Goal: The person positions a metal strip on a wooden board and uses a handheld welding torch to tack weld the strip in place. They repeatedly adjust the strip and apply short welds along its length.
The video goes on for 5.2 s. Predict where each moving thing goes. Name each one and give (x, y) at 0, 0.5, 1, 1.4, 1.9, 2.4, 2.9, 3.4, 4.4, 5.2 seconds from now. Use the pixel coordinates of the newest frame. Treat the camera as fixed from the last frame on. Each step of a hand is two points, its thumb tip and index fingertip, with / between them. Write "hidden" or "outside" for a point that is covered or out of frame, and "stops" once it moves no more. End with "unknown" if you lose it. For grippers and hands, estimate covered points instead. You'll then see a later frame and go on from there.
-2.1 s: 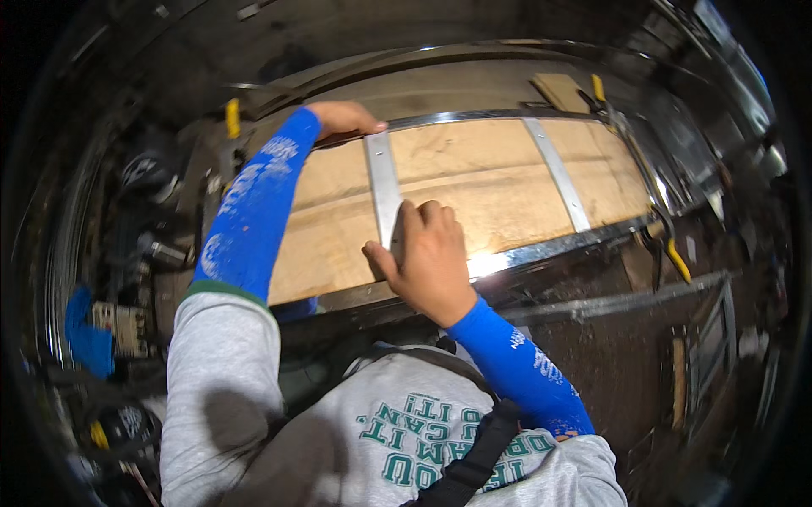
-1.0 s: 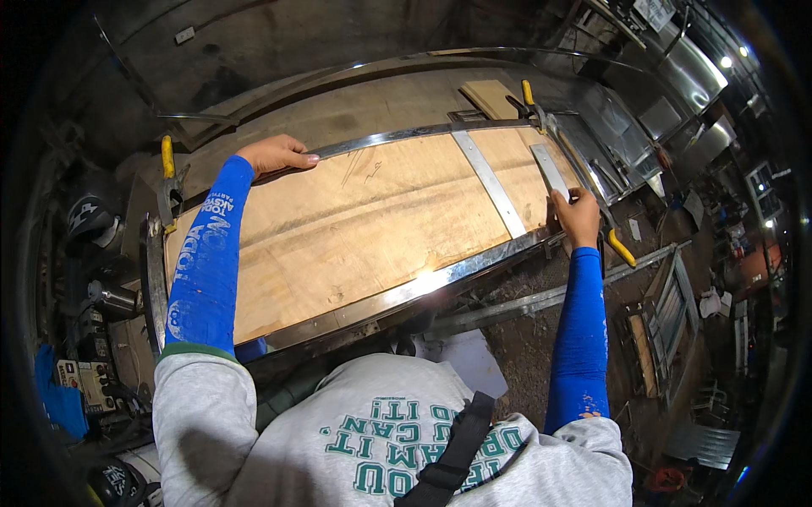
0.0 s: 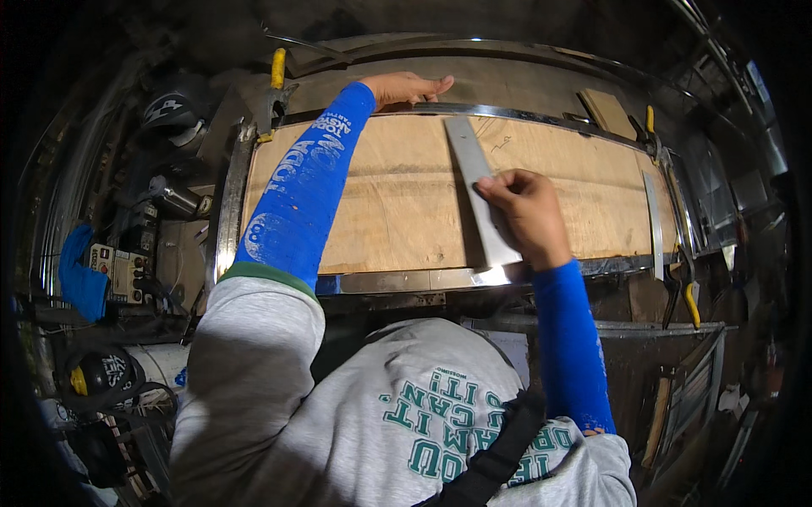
flat metal strip: (480, 188) (449, 189) (434, 190) (437, 181) (441, 182) (441, 182) (446, 191) (446, 187) (446, 187) (442, 196)
left hand: (453, 81)/(432, 106) (447, 124)/(438, 120) (448, 126)/(436, 124) (447, 124)/(436, 126) (442, 123)/(436, 127) (442, 126)/(440, 124) (440, 127)/(438, 121) (443, 131)/(438, 126) (439, 130)/(447, 132) (432, 141)/(446, 138)
right hand: (480, 182)/(494, 196) (453, 218)/(475, 197) (446, 281)/(464, 200) (413, 242)/(450, 200) (440, 243)/(468, 232) (437, 245)/(464, 236) (473, 254)/(479, 234) (449, 299)/(471, 249) (448, 305)/(467, 253) (446, 307)/(463, 266)

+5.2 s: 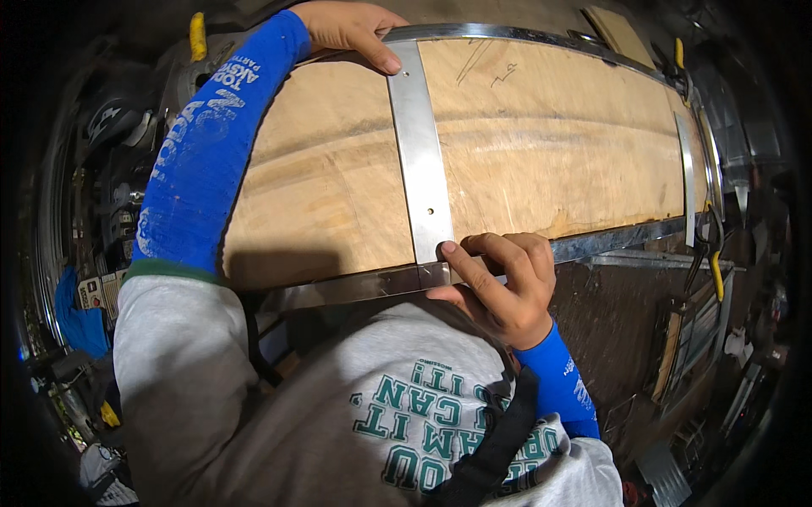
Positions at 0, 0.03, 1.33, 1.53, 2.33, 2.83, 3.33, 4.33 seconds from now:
flat metal strip: (420, 150) (421, 148) (406, 173) stops
left hand: (400, 74)/(421, 64) (403, 75)/(418, 64) (180, 305)/(173, 299) (244, 261)/(231, 256) (71, 244)/(60, 234) (64, 360)/(69, 365) (71, 370)/(71, 371) (98, 294)/(88, 299)
right hand: (440, 291)/(456, 245) (441, 290)/(457, 245) (494, 237)/(486, 227) (525, 218)/(519, 203) (558, 349)/(581, 317) (584, 402)/(646, 358) (273, 347)/(268, 299) (569, 287)/(573, 282)

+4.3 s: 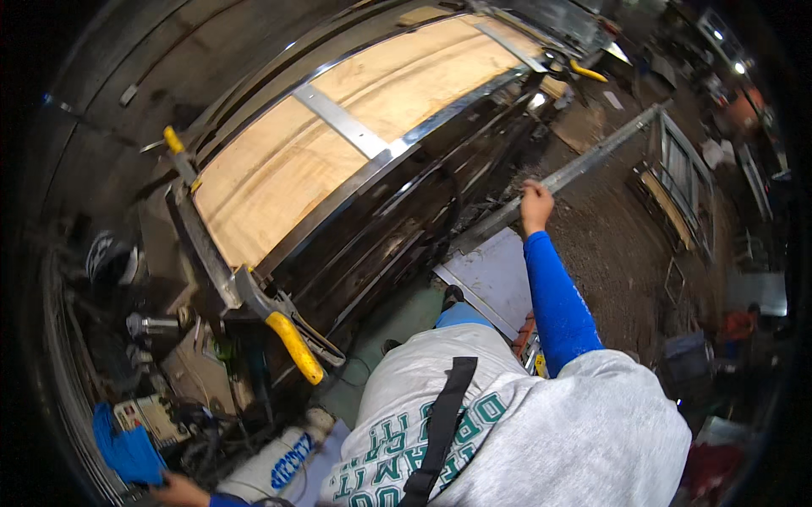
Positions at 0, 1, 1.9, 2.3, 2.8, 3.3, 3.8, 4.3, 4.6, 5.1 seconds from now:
black welding torch: hidden hidden (523, 257) (537, 254) (522, 250) (524, 247) (526, 257) (523, 252) (513, 251) (581, 251)
blue cloth: (127, 450) (127, 450) (127, 450) (127, 450) (127, 450) (127, 450) (127, 450) (112, 421) (106, 420) (104, 416)
left hand: (154, 460)/(146, 470) (152, 413)/(137, 422) (120, 381)/(108, 383) (207, 406)/(208, 413) (194, 402)/(208, 414) (198, 402)/(199, 413) (201, 403)/(202, 416) (139, 422)/(127, 429) (118, 447)/(110, 440) (121, 436)/(111, 432)
right hand: (526, 186)/(525, 181) (473, 197)/(477, 182) (515, 268)/(529, 265) (522, 267)/(539, 262) (508, 264)/(522, 258) (510, 263)/(524, 257) (518, 268)/(533, 260) (514, 265)/(528, 250) (506, 263)/(522, 248) (565, 248)/(584, 249)

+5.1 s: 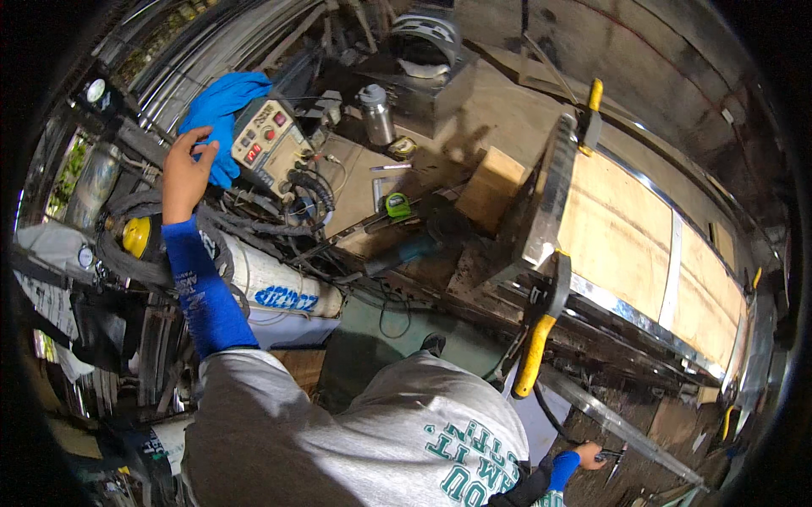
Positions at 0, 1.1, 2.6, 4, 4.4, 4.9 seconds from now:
black welding torch: (606, 455) (688, 332) (669, 326) (668, 344) (672, 335) (676, 333)
left hand: (209, 147)/(205, 132) (638, 353)/(678, 287) (668, 275)/(671, 304) (662, 272)/(661, 254) (660, 277)/(665, 311) (657, 265)/(666, 269)
right hand: (604, 442)/(609, 455) (693, 367)/(705, 338) (683, 353)/(689, 328) (683, 363)/(687, 347) (688, 357)/(689, 336) (689, 355)/(694, 337)

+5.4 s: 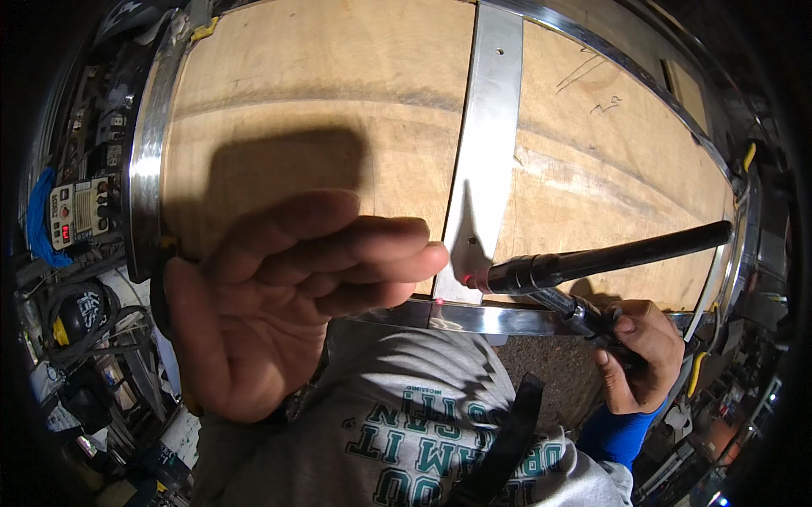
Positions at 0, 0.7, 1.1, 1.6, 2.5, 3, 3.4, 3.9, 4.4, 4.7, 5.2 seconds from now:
black welding torch: (558, 302) (556, 315) (555, 316) (559, 313) (553, 316) (633, 249) (632, 215) (640, 221) (693, 240) (744, 311) hidden
left hand: (151, 267)/(339, 180) (370, 285)/(486, 310) (283, 256)/(472, 287) (211, 239)/(415, 226) (322, 251)/(480, 286) (190, 258)/(351, 188) (480, 18)/outside (480, 32)/(449, 14) (481, 28)/(467, 29) (501, 30)/(479, 31) (485, 30)/(474, 30)
right hand: (590, 355)/(606, 328) (599, 369)/(604, 336) (598, 365)/(600, 339) (596, 362)/(607, 332) (588, 366)/(600, 341) (615, 321)/(666, 280) (627, 284)/(667, 241) (629, 287)/(671, 247) (699, 298)/(678, 257) (742, 338)/(744, 282) unknown

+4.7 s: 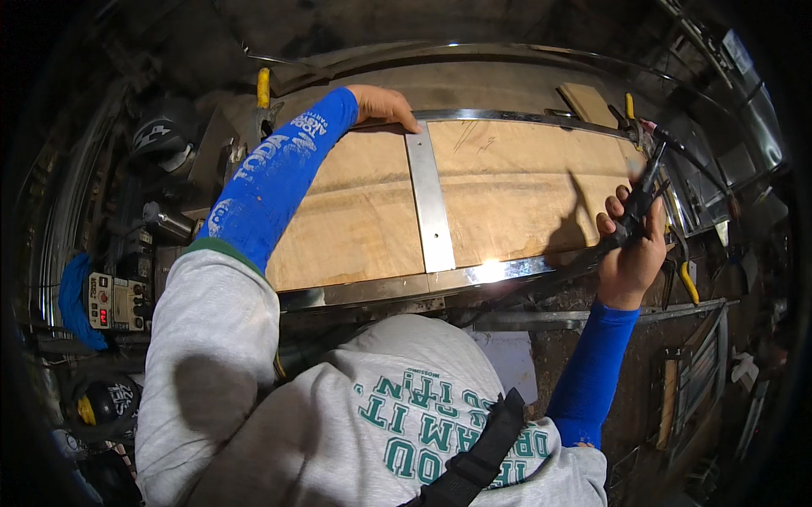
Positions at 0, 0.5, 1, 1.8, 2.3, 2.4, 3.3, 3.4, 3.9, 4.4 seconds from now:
black welding torch: (644, 184) (592, 67) (483, 136) (481, 144) (478, 136) (478, 137) (472, 138) stops
left hand: (420, 133)/(409, 139) (412, 136)/(407, 139) (414, 144)/(409, 144) (420, 157)/(416, 153) (423, 149)/(419, 144) (424, 149)/(420, 144) (420, 150)/(417, 146) stops
right hand: (658, 198)/(631, 171) (595, 78)/(576, 87) (492, 145)/(504, 147) (491, 155)/(503, 158) (490, 143)/(499, 148) (491, 143)/(501, 147) (485, 147)/(499, 149) stops

